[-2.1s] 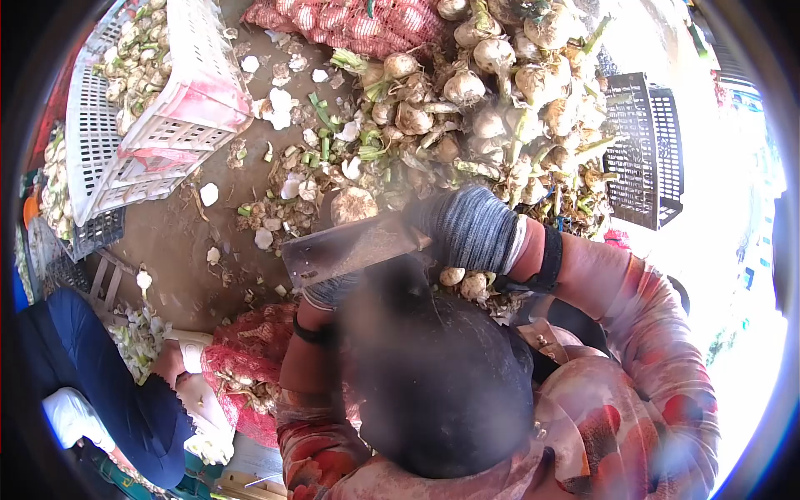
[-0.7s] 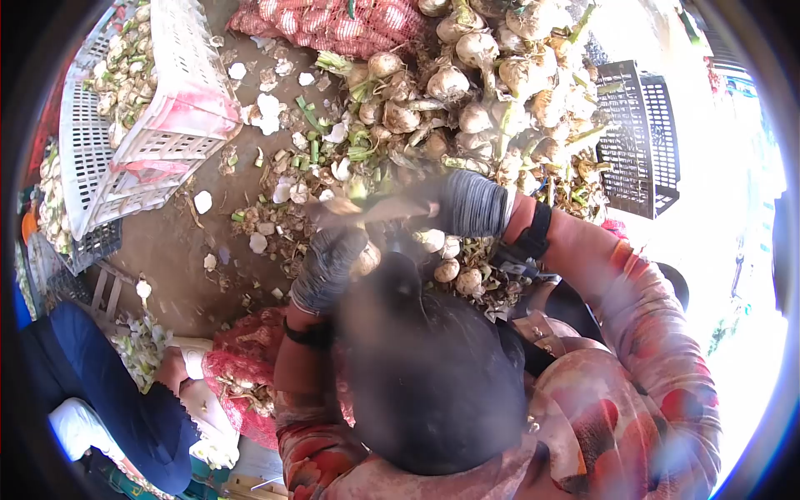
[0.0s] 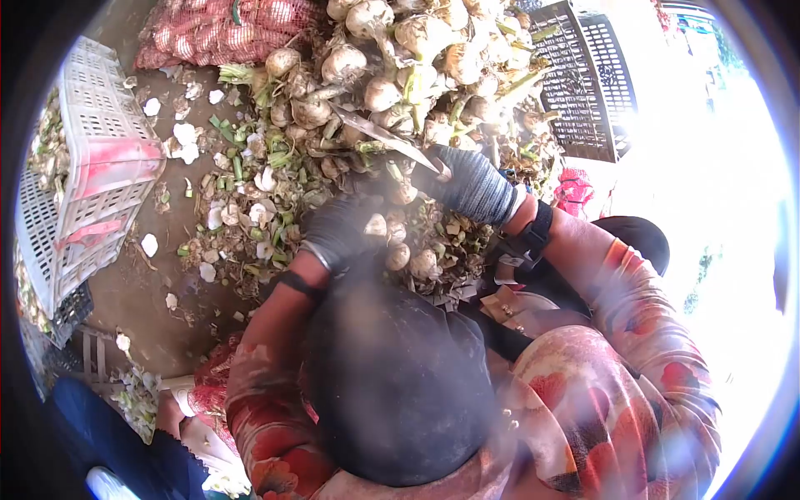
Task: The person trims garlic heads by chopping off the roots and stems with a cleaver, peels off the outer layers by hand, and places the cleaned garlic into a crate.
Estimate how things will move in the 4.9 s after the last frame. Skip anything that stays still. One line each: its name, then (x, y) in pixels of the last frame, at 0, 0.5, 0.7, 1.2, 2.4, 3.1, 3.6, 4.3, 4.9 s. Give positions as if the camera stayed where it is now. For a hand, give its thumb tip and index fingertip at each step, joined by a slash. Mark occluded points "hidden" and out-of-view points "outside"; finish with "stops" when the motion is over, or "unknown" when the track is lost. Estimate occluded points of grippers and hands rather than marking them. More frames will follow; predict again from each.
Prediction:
steel cleaver: (388, 140) (329, 199) (285, 218) (286, 279) (265, 257) (390, 161) (416, 154) (292, 252) (283, 255)
garlic head: (376, 226) (309, 213) (304, 216) (291, 224) hidden (155, 351) stops
garlic head: (424, 264) (424, 264) (424, 264) (424, 264) (424, 264) (424, 264) (376, 250) (282, 221) (277, 224)
left hand: (379, 222)/(375, 200) (291, 221)/(295, 208) (306, 259)/(303, 237) (289, 258)/(275, 220) (283, 245)/(283, 225) (394, 268)/(407, 226) (417, 249)/(427, 244) (296, 243)/(270, 205) (289, 252)/(268, 219)
right hand: (418, 180)/(421, 165) (370, 219)/(370, 193) (349, 224)/(345, 202) (358, 248)/(343, 238) (323, 254)/(308, 216) (438, 193)/(445, 178) (450, 198)/(449, 188) (354, 245)/(344, 218) (348, 250)/(335, 225)

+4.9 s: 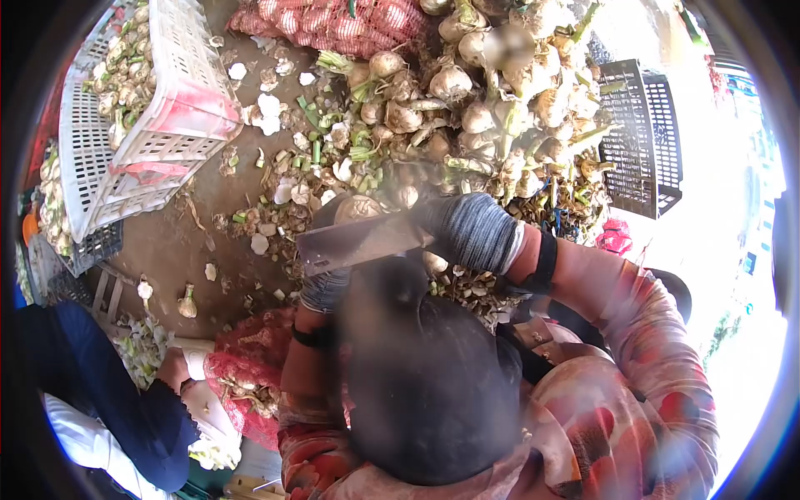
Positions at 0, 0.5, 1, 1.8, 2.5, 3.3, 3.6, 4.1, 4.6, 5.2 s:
steel cleaver: (362, 241) (369, 162) (346, 172) (360, 254) (364, 242) (351, 279) (396, 204) (426, 207) (433, 222) (466, 229)
garlic head: (188, 305) (188, 305) (188, 305) (188, 305) (188, 305) (188, 305) (188, 305) (168, 297) (170, 282) hidden
garlic head: (358, 212) (372, 229) (359, 216) (364, 212) (361, 213) (353, 234) (324, 264) hidden hidden hidden
left hand: (367, 240)/(348, 205) (391, 247)/(365, 197) (373, 228)/(367, 196) (371, 245)/(370, 220) (375, 256)/(376, 233) (376, 275)/(349, 233) (367, 278)/(330, 243) (181, 281)/(179, 286) (198, 265)/(190, 264) (229, 229)/(225, 216)
right hand: (426, 250)/(419, 225) (383, 226)/(393, 200) (383, 222)/(390, 186) (427, 258)/(414, 239) (427, 244)/(422, 221) (417, 255)/(402, 238) (448, 219)/(448, 200) (458, 231)/(467, 217) (460, 242)/(475, 230) (489, 253)/(502, 240)

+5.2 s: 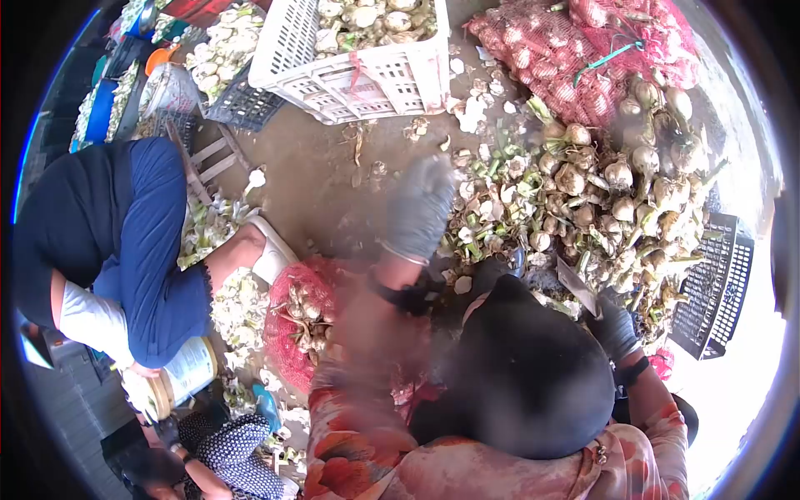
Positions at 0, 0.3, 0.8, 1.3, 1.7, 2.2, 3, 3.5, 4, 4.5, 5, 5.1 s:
steel cleaver: (578, 286) (568, 285) (553, 283) (541, 253) (552, 262) (587, 292) (624, 323) (680, 341) (665, 335) (721, 326) (662, 359) (647, 371)
small white garlic head: (256, 179) (256, 179) (256, 179) (263, 154) (272, 122) (302, 50) hidden hidden hidden hidden hidden hidden
garlic head with green stem: (535, 302) (535, 302) (535, 302) (535, 302) (535, 302) (535, 302) (590, 305) (753, 302) (613, 378) (658, 371) (679, 338) (669, 340)
left hand: (450, 172)/(446, 161) (426, 239)/(423, 228) (265, 186)/(269, 179) (273, 156)/(267, 162) (267, 171)/(255, 169) (308, 55)/(285, 36) (543, 319)/(544, 302) unknown
right hand: (585, 312)/(598, 307) (549, 333)/(553, 321) (563, 302)/(570, 295) (555, 276)/(564, 268) (570, 281)/(575, 275) (597, 311)/(606, 303) (632, 351)/(634, 341) (670, 373)/(673, 353) (656, 377)/(658, 368) (683, 363)/(676, 368) (665, 388)/(674, 371) (658, 394)/(670, 370)

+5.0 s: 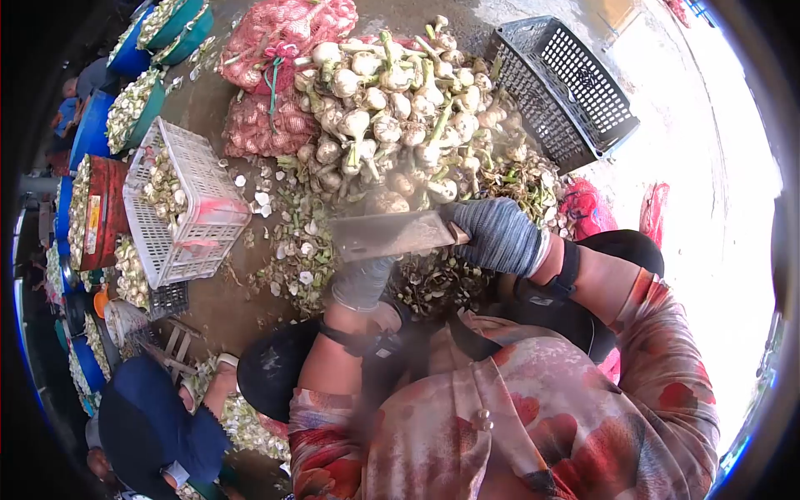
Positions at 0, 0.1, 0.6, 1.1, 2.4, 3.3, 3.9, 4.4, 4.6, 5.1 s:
steel cleaver: (394, 234) (391, 255) (395, 248) (434, 124) (452, 154) (399, 209) (454, 114) (424, 133) (390, 149) (447, 91)
garlic head with green stem: (386, 205) (392, 214) (388, 221) hidden hidden hidden hidden hidden hidden hidden
garlic head with green stem: hidden hidden hidden hidden (389, 232) (375, 242) hidden hidden hidden hidden
garlic head with green stem: hidden hidden hidden hidden hidden hidden (334, 92) (360, 131) (389, 182) (399, 185)
left hand: (405, 228)/(397, 201) (409, 232)/(400, 206) (408, 241)/(387, 209) (200, 153)/(210, 156) (419, 232)/(384, 197) (375, 225)/(363, 205) (339, 93)/(322, 70) (364, 117)/(357, 105) (390, 154)/(384, 142) (412, 188)/(386, 156)
right hand: (453, 243)/(446, 221) (460, 252)/(442, 225) (454, 226)/(443, 208) (458, 165)/(472, 168) (476, 185)/(482, 178) (456, 211)/(456, 204) (471, 153)/(478, 157) (456, 161)/(466, 156) (444, 178)/(448, 165) (436, 158)/(442, 173)

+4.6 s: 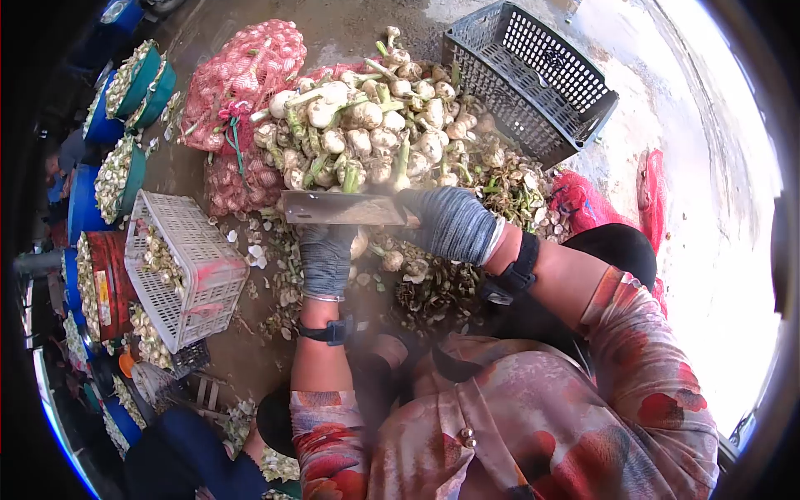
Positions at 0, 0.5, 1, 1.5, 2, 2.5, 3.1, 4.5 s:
steel cleaver: (346, 210) (385, 141) (345, 280) (375, 293) (414, 119) (372, 192) (382, 272) (400, 173)
garlic head with green stem: (355, 240) (357, 253) (335, 248) (356, 269) hidden hidden hidden hidden
left hand: (349, 213)/(342, 199) (368, 255)/(339, 224) (361, 271)/(349, 252) (376, 286)/(356, 259) (187, 257)/(188, 245) (367, 203)/(350, 180) (388, 282)/(359, 251) (290, 174)/(280, 188)
right hand: (406, 228)/(409, 210) (387, 219)/(401, 227) (412, 266)/(403, 253) (427, 258)/(416, 248) (434, 179)/(448, 173) (423, 209)/(428, 196) (436, 241)/(434, 231) (413, 204)/(423, 208)

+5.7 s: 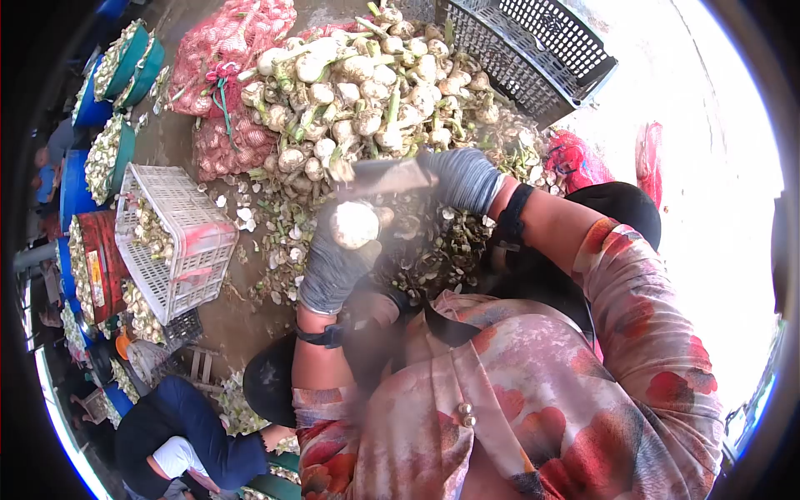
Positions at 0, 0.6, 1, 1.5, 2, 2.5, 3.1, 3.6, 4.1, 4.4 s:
steel cleaver: (392, 175) (334, 201) (347, 199) (393, 108) (375, 101) (340, 216) (339, 235) (395, 132) (326, 201) (356, 190)
garlic head with green stem: hidden hidden hidden hidden (322, 90) (334, 186) (331, 198) (328, 210) (356, 224) (359, 223)
left hand: (376, 242)/(363, 211) (376, 210)/(358, 185) (355, 214)/(352, 192) (246, 135)/(240, 127) (327, 109)/(314, 87) (354, 214)/(344, 195) (352, 220)/(339, 200) (368, 216)/(326, 189) (345, 203)/(348, 180) (322, 215)/(318, 204)
right hand: (436, 178)/(437, 169) (374, 223)/(372, 190) (394, 218)/(398, 197) (409, 150)/(419, 152) (404, 138)/(415, 128) (410, 211)/(399, 193) (411, 216)/(392, 201) (401, 167)/(412, 171) (367, 232)/(364, 199) (406, 198)/(414, 186)

